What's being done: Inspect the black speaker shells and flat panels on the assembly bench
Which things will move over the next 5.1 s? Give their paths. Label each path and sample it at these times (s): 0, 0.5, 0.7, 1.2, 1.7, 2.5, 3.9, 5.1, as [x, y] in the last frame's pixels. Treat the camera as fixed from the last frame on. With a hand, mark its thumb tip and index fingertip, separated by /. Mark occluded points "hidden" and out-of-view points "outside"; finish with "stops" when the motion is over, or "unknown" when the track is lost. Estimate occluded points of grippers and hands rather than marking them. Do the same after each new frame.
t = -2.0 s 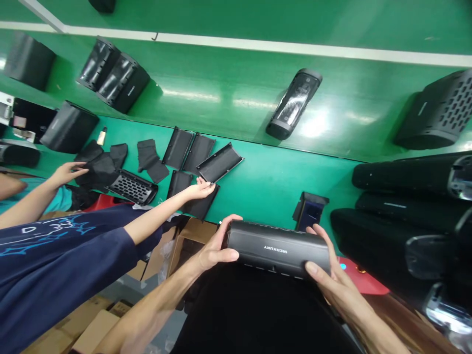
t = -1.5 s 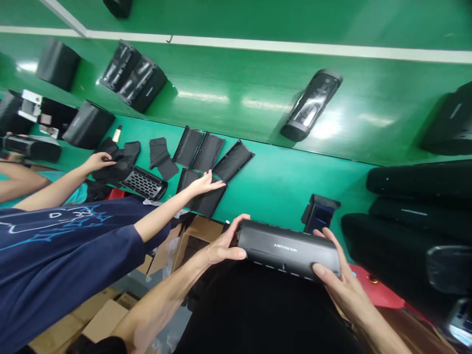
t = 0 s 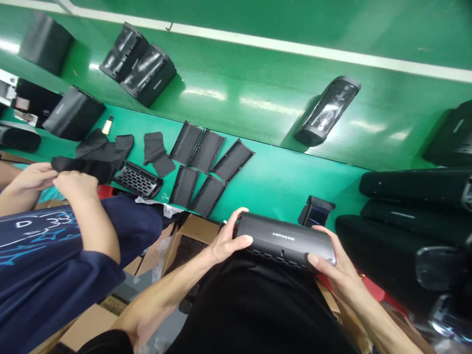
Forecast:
black speaker with perforated grille: [285, 241] [349, 226] [327, 225] [352, 271] [318, 259] [297, 239] [305, 154] [371, 65]
black mesh-lined grille panel: [233, 160] [233, 160] [233, 160] [233, 160] [233, 160] [233, 160] [237, 150] [280, 195]
left hand: [250, 240]/[247, 212] [262, 214]/[261, 212] [266, 218]/[260, 218] [267, 222]/[258, 187] [253, 252]/[247, 210] [254, 228]/[243, 206] [237, 161]/[233, 156] [257, 164]/[254, 177]
right hand: [313, 251]/[314, 227] [293, 208]/[291, 189] [295, 208]/[288, 196] [292, 246]/[288, 198] [302, 263]/[312, 228] [300, 239]/[299, 221] [309, 183]/[299, 183] [297, 198]/[283, 194]

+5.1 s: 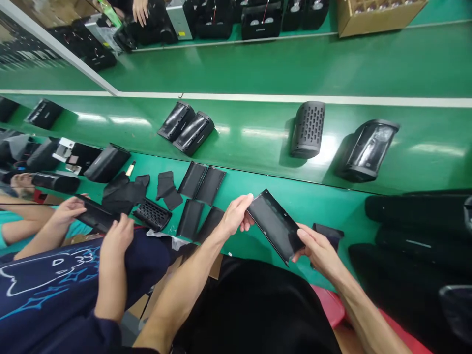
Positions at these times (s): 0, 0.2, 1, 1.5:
black mesh-lined grille panel: [276, 226] [278, 234] [283, 249] [282, 256]
left hand: [253, 196]/[254, 207] [255, 213]/[253, 218] [256, 228]/[246, 235] [251, 241]/[250, 239]
right hand: [295, 229]/[285, 224] [295, 235]/[290, 229] [301, 240]/[295, 240] [308, 250]/[301, 244]

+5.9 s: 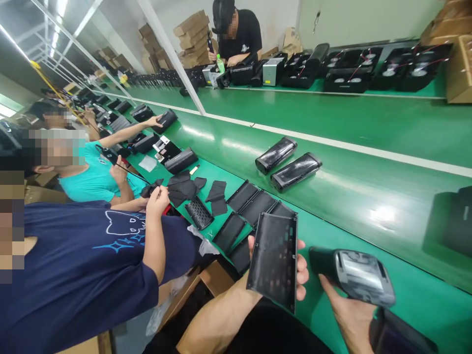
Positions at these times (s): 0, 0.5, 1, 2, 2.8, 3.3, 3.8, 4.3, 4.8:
glossy black speaker shell: [354, 275] hidden hidden [349, 290] [335, 271] [338, 281] [331, 321] [328, 326] [337, 277]
black mesh-lined grille panel: [274, 259] [279, 261] [307, 267] [315, 275] [314, 281] [318, 309] [321, 337] [325, 331] [348, 284]
left hand: [253, 235]/[301, 245] [258, 237]/[304, 248] [287, 257]/[327, 262] [316, 273]/[334, 251] [312, 259]/[317, 247] [321, 269]/[313, 262] [302, 284]/[296, 266] [309, 281]/[298, 276] [338, 279]/[321, 244]

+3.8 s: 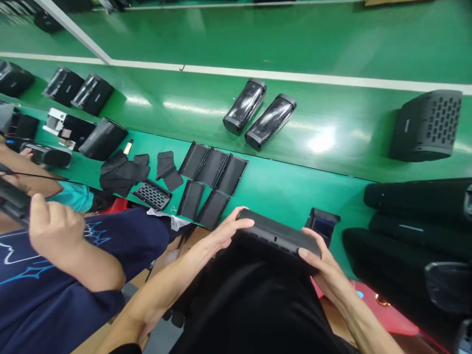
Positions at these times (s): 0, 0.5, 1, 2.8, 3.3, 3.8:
glossy black speaker shell: [277, 236] [277, 239] [278, 204] [281, 242] [276, 246] [270, 227]
black mesh-lined grille panel: [271, 250] [276, 243] [285, 206] [278, 255] [275, 246] [265, 235]
left hand: [254, 221]/[250, 208] [260, 216]/[254, 215] [274, 207]/[264, 183] [262, 224]/[258, 216] [259, 218]/[254, 218] unknown
right hand: [300, 244]/[303, 227] [297, 234]/[295, 233] [303, 219]/[284, 220] [302, 240]/[299, 233] [293, 235]/[296, 235] [298, 242]/[297, 221]

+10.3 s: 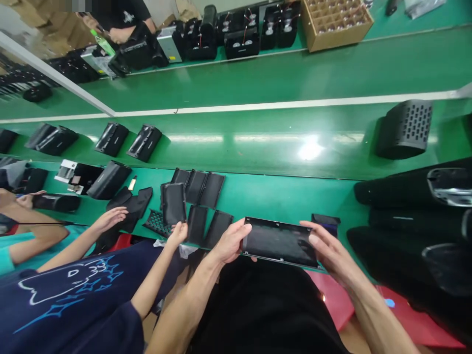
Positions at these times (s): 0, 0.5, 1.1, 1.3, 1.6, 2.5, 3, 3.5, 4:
black mesh-lined grille panel: [280, 242] [290, 248] [291, 247] [289, 247] [289, 248] stops
left hand: [255, 225]/[258, 229] [265, 240]/[264, 236] [264, 238]/[267, 232] [263, 238]/[267, 232] [263, 241]/[268, 231] [263, 243]/[268, 232] [262, 248]/[268, 233] [260, 257]/[267, 230] [259, 255]/[266, 230]
right hand: [303, 232]/[296, 225] [311, 236]/[302, 233] [314, 237]/[309, 239] [312, 241]/[309, 239] [310, 243]/[308, 239] [312, 239]/[306, 239] [313, 239]/[306, 239] [314, 244]/[307, 232] [314, 241]/[306, 235]

